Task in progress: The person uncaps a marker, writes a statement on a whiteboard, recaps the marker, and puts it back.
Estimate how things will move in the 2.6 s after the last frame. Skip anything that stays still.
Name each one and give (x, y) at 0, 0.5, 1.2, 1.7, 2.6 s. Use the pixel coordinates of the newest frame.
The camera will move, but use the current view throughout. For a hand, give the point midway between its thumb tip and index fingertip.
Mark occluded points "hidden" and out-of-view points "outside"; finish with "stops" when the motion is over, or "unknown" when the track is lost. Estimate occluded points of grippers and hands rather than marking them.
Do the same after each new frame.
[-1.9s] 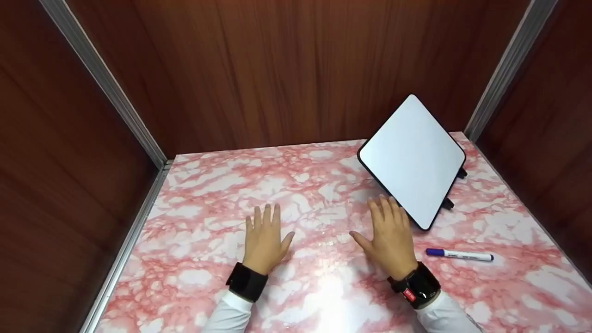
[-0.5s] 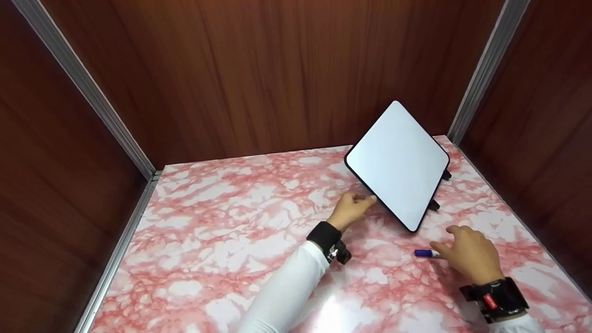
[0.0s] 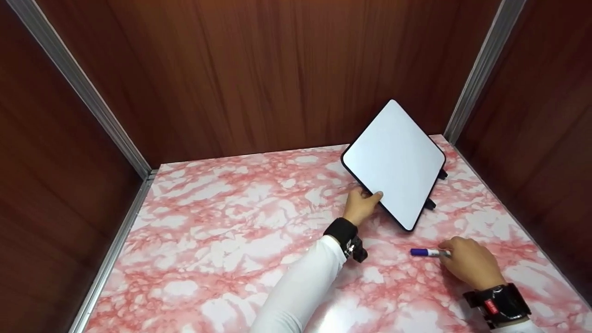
black-framed whiteboard: (394, 164) (394, 164) (389, 168) (385, 171) (384, 172)
blue marker cap: (419, 252) (419, 250) (415, 243) (413, 236) (417, 233)
left hand: (384, 189) (386, 188) (364, 188) (356, 185) (353, 190)

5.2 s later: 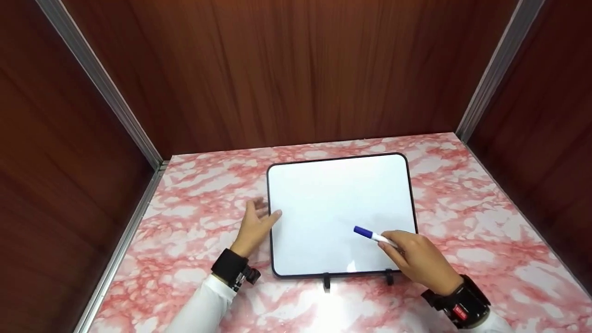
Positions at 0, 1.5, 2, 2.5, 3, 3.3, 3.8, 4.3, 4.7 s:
white marker with blue end: (386, 241) (354, 257) (353, 258) (376, 240) (391, 230) (389, 228) (381, 224) (381, 228) (381, 241)
blue marker cap: (363, 231) (338, 255) (334, 255) (297, 229) (265, 216) (253, 218) (251, 234) (249, 238) (250, 239)
left hand: (277, 201) (339, 256) (334, 254) (299, 231) (269, 216) (257, 218) (254, 234) stops
right hand: (383, 240) (355, 256) (356, 258) (378, 241) (390, 227) (392, 224) (388, 231) (381, 234) (383, 236)

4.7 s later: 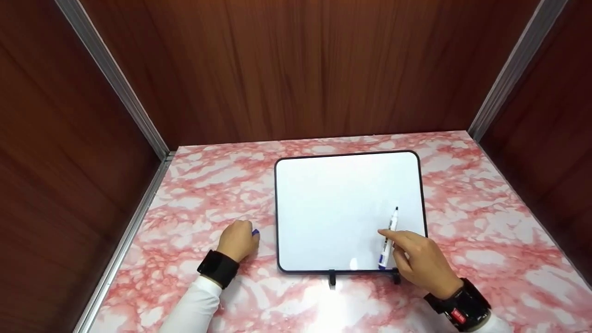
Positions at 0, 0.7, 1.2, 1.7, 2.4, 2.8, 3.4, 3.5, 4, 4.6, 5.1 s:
white marker with blue end: (389, 240) (394, 244) (391, 241) (363, 232) (333, 222) (318, 214) (311, 206) (310, 205) (309, 201) (309, 204) (309, 210)
left hand: (258, 232) (288, 220) (297, 223) stops
right hand: (392, 235) (385, 239) (380, 228) (354, 223) (323, 214) (311, 205) (304, 198) (304, 198) (303, 194) (303, 197) (303, 204)

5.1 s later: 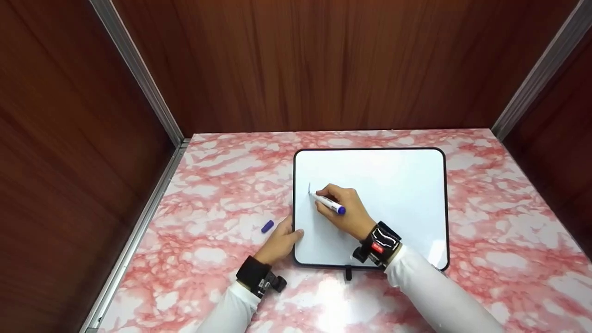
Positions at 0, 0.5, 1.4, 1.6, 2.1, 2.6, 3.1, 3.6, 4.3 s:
white marker with blue end: (327, 203) (328, 210) (328, 217) (328, 216) (329, 206) (329, 205) (334, 205) (340, 205) (339, 200)
right hand: (321, 197) (321, 204) (321, 212) (321, 210) (322, 199) (323, 199) (328, 198) (332, 198) (332, 192)

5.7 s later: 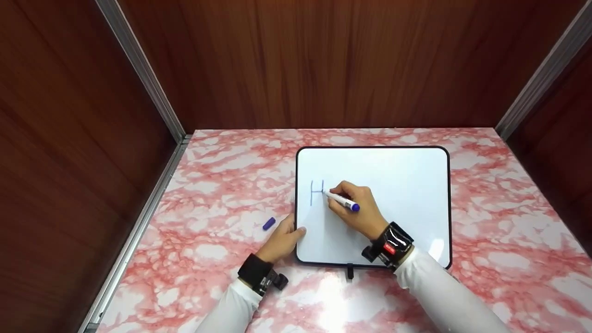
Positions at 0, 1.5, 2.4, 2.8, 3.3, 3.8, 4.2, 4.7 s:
white marker with blue end: (341, 201) (341, 211) (345, 208) (347, 208) (351, 207) (353, 206) (354, 204) (348, 203)
right hand: (334, 194) (334, 207) (338, 201) (341, 202) (345, 201) (347, 199) (347, 196) (342, 196)

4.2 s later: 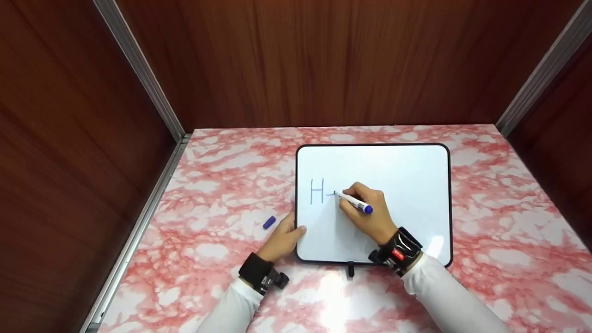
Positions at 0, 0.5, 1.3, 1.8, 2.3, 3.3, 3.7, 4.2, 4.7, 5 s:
white marker with blue end: (354, 202) (348, 201) (345, 206) (347, 210) (351, 210) (356, 211) (359, 207) (361, 195) stops
right hand: (348, 195) (342, 194) (338, 201) (341, 205) (345, 205) (349, 204) (352, 200) (354, 186) stops

